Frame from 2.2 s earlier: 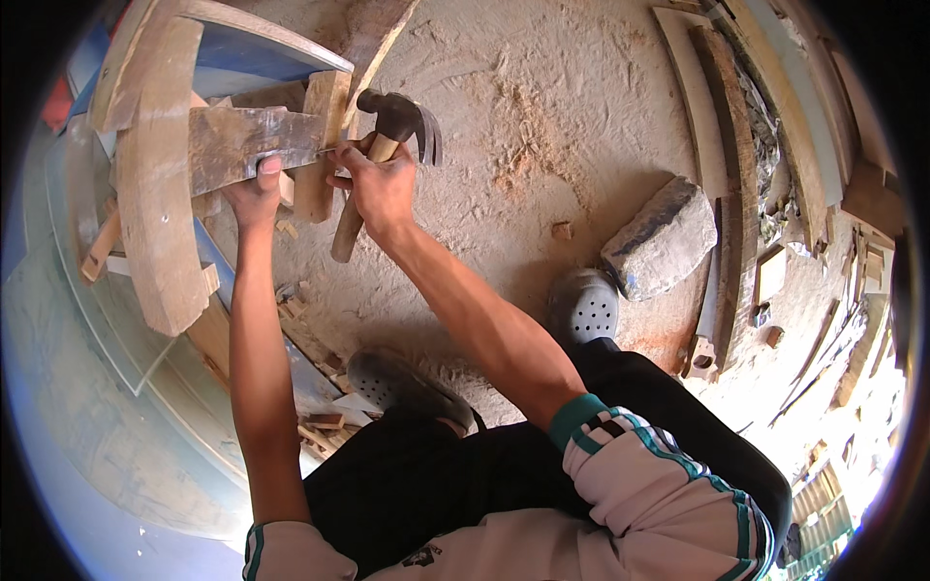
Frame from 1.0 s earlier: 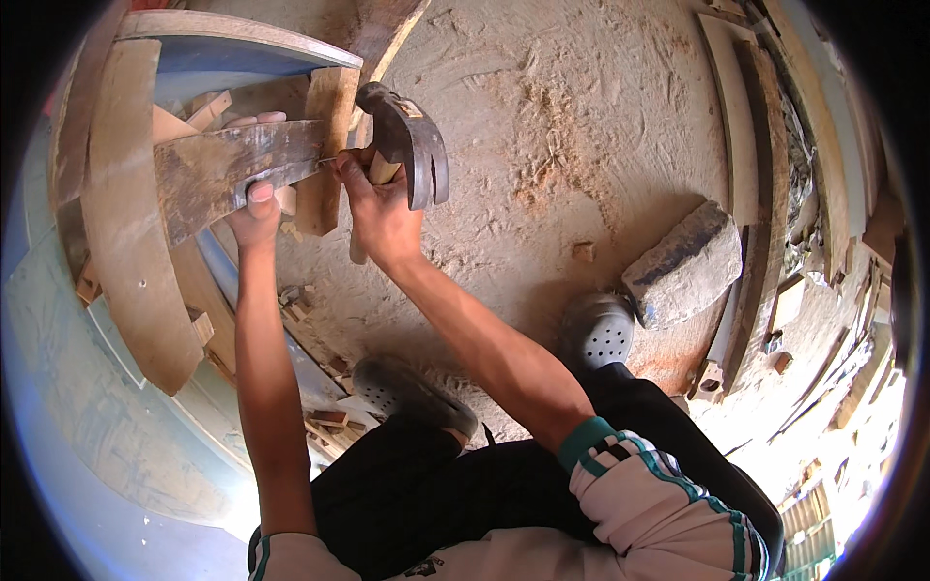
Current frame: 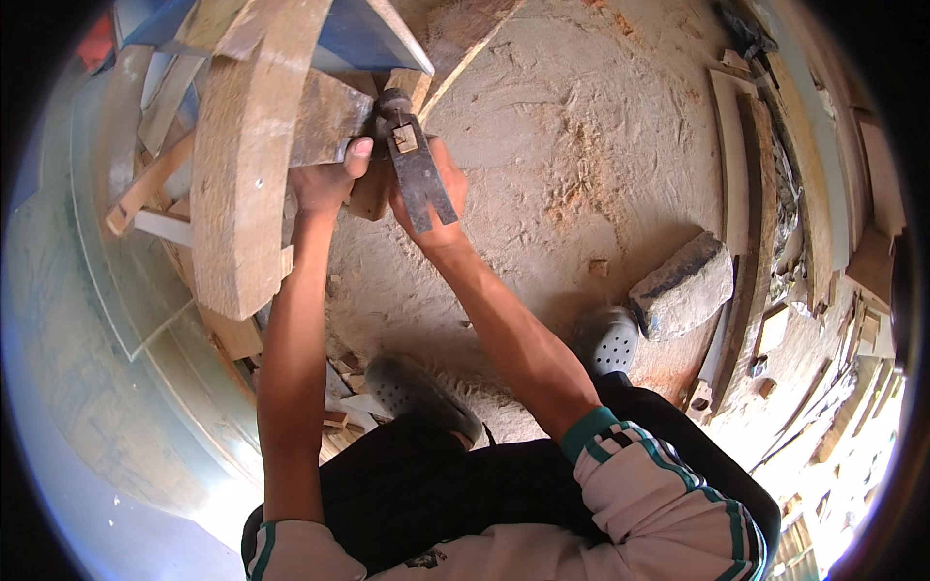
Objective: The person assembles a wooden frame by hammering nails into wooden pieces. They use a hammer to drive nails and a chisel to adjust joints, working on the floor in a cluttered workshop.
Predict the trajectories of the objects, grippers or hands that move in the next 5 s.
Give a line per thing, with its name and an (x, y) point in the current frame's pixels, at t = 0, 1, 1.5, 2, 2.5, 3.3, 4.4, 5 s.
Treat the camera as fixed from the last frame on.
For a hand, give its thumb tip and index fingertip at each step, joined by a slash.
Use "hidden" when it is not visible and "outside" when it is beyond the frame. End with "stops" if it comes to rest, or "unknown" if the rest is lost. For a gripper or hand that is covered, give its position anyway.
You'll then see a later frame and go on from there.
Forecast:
claw hammer with wooden handle: (411, 160) (468, 208) (439, 200) (478, 202) (508, 182) (462, 183) (486, 179) (526, 198)
dark weathered wooden block: (327, 121) (356, 98) (353, 99) (351, 100) (358, 101) (354, 99) (361, 107) (341, 85)
left hand: (371, 142)/(335, 108) (384, 132)/(335, 87) (383, 132)/(331, 85) (382, 133)/(323, 87) (386, 133)/(321, 86) (381, 132)/(329, 88) (322, 177)/(289, 172) (354, 99)/(296, 114)
right hand: (394, 162)/(405, 151) (438, 176)/(447, 212) (418, 171)/(430, 203) (448, 163)/(449, 199) (483, 154)/(493, 179) (436, 166)/(449, 187) (479, 182)/(498, 173) (521, 202)/(530, 175)

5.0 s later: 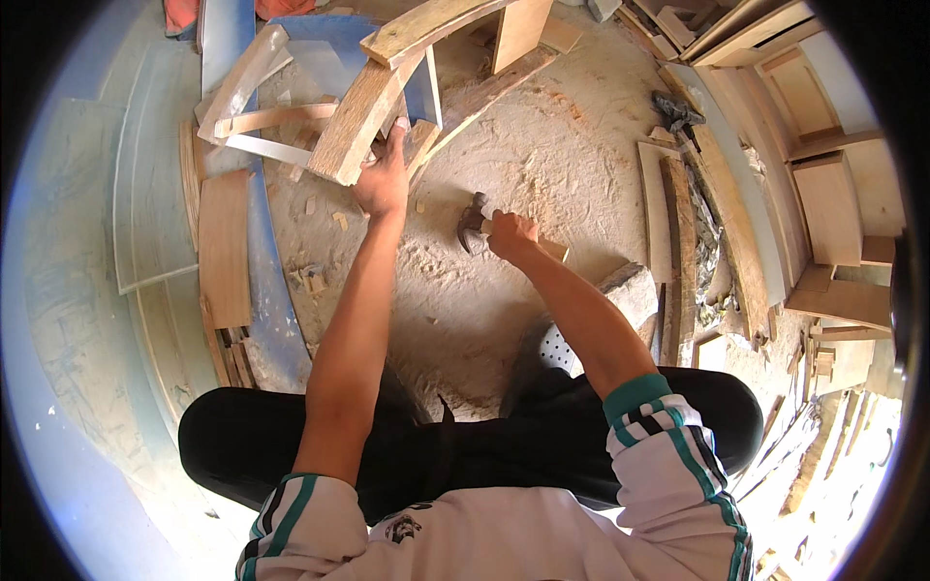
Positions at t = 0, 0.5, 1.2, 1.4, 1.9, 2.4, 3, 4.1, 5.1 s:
claw hammer with wooden handle: (491, 227) (495, 237) (495, 237) (495, 237) (495, 237) (495, 237) (495, 237) (547, 254) (588, 197)
dark weathered wooden block: (395, 116) (393, 124) (472, 166) (471, 173) (482, 182) stops
left hand: (407, 122)/(362, 125) (344, 152)/(339, 135) (367, 203)/(353, 196) (336, 243)/(327, 239) (338, 259)/(324, 253) (385, 239)/(377, 232) (492, 185)/(484, 184) (535, 189)/(532, 187) (534, 193)/(530, 189)
right hand: (487, 237)/(496, 219) (377, 169)/(407, 124) (503, 196)/(510, 160) (505, 199)/(510, 163) (525, 227)/(538, 221) (499, 236)/(505, 203) (501, 251)/(510, 231) (551, 282)/(565, 274) (586, 224)/(592, 225)

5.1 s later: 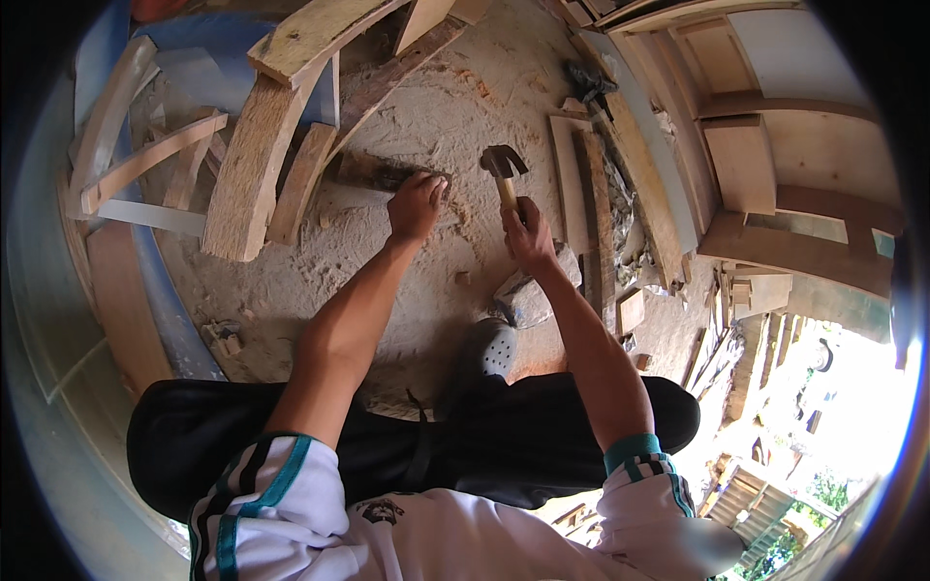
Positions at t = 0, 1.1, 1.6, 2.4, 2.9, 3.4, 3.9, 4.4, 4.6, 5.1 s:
claw hammer with wooden handle: (507, 189) (475, 177) (467, 188) (463, 187) (481, 179) (466, 186) (460, 171) (472, 181) (483, 190) (465, 214)
dark weathered wooden block: (387, 174) (387, 171) (390, 170) (392, 166) (399, 169) (410, 175) stops
left hand: (443, 184)/(438, 179) (446, 187)/(441, 184) (447, 188)/(442, 184) (448, 190)/(442, 186) (417, 157)/(417, 149) (413, 145)/(411, 136) stops
right hand: (503, 213)/(508, 211) (477, 202)/(486, 197) (474, 206)/(486, 203) (473, 202)/(485, 201) (488, 195)/(501, 201) (476, 206)/(492, 208) (473, 190)/(489, 192) (475, 205)/(488, 203) (477, 209)/(485, 217) (466, 224)/(463, 236)

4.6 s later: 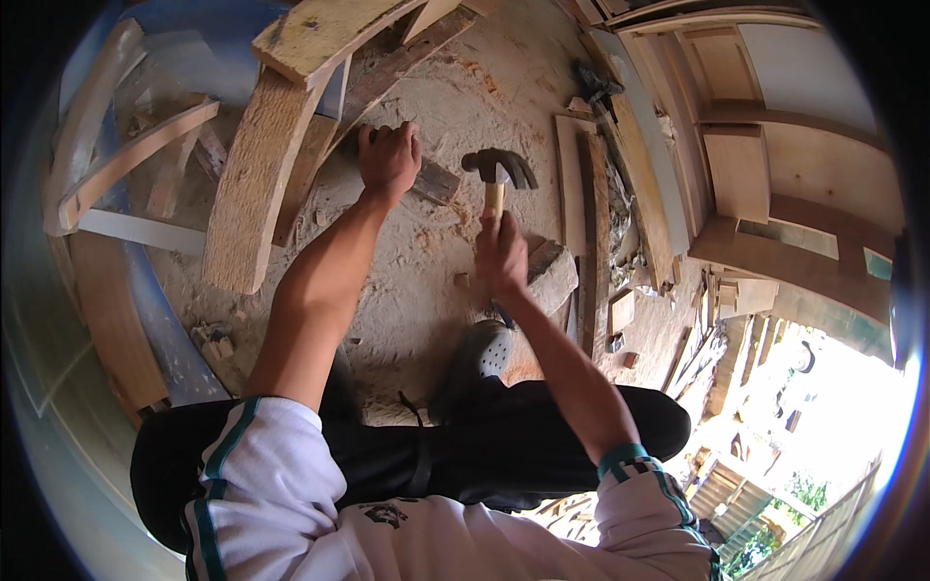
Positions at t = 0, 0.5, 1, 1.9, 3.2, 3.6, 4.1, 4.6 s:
claw hammer with wooden handle: (494, 196) (471, 217) (481, 223) (480, 210) (476, 223) (473, 207) (474, 183) (472, 179)
right hand: (484, 213)/(490, 220) (470, 226)/(465, 237) (464, 227)/(459, 238) (470, 220)/(458, 235) (490, 230)/(500, 217) (479, 219)/(491, 206) (479, 195)/(494, 199) (477, 199)/(494, 199)

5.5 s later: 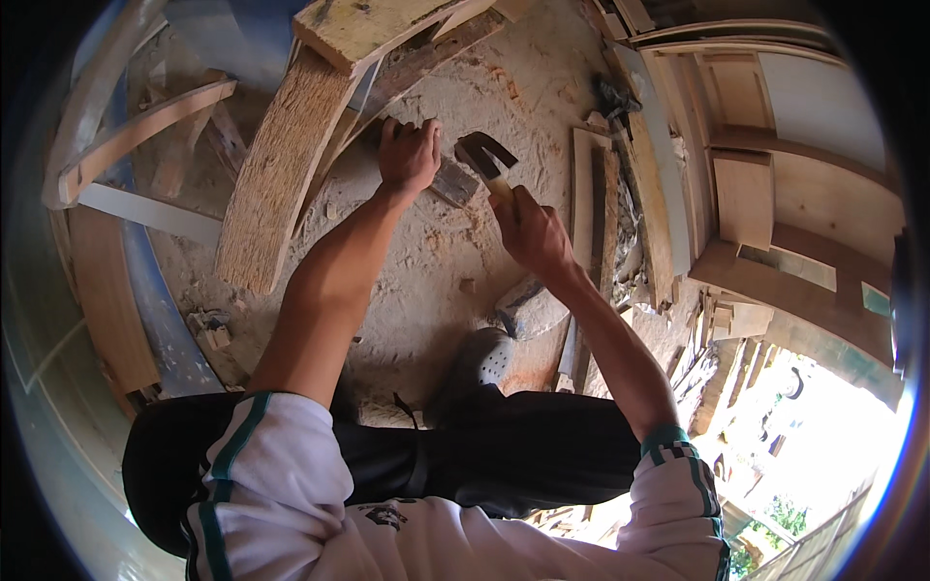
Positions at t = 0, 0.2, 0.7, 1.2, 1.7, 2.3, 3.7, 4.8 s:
claw hammer with wooden handle: (497, 183) (504, 199) (503, 187) (526, 190) (534, 229) (560, 263) stops
dark weathered wooden block: (437, 174) (443, 176) (439, 176) (440, 172) (430, 166) (496, 176) (535, 140) (546, 168)
left hand: (438, 135)/(435, 129) (442, 134)/(440, 128) (440, 133)/(439, 127) (447, 135)/(439, 128) (440, 200)/(453, 153) (512, 202)/(493, 141) (548, 175)/(582, 119) (546, 202)/(527, 108)
right hand: (490, 212)/(507, 213) (504, 216)/(520, 223) (499, 212)/(512, 217) (519, 204)/(527, 220) (514, 236)/(527, 239) (540, 189)/(535, 181) (602, 178)/(597, 147) (533, 195)/(581, 168)

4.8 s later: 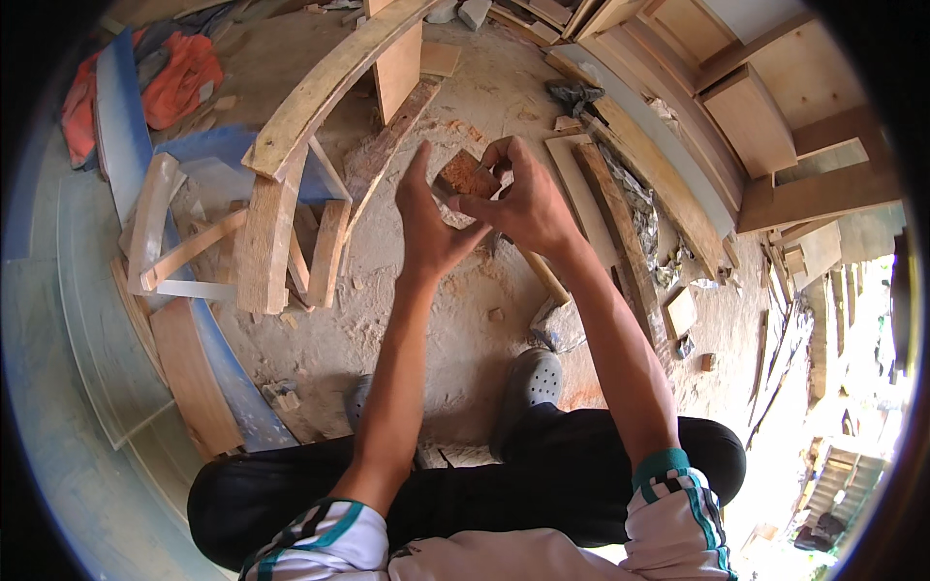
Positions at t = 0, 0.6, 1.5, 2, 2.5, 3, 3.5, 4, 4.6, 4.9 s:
claw hammer with wooden handle: (538, 267) (538, 267) (508, 253) (479, 257) (477, 257) (484, 254) (485, 253) (625, 312) (510, 246) (538, 263)
dark weathered wooden block: (464, 182) (483, 237) (422, 250) (427, 258) (425, 256) (426, 259) (428, 259) (565, 280) (480, 230) (475, 251)
grey stone block: (562, 321) (562, 321) (562, 321) (562, 321) (562, 321) (562, 321) (562, 321) (577, 310) (454, 278) (459, 269)
left hand: (490, 210)/(425, 146) (475, 200)/(472, 157) (439, 253)/(416, 229) (443, 272)/(419, 238) (441, 271)/(418, 236) (440, 272)/(414, 241) (445, 273)/(425, 239) (565, 298)/(569, 258) (493, 242)/(487, 220) (479, 270)/(480, 226)
right hand: (456, 207)/(490, 166) (526, 197)/(523, 188) (490, 257)/(498, 273) (465, 264)/(474, 275) (468, 267)/(478, 278) (472, 265)/(478, 272) (480, 264)/(484, 270) (602, 304)/(610, 312) (490, 255)/(495, 248) (514, 264)/(517, 272)

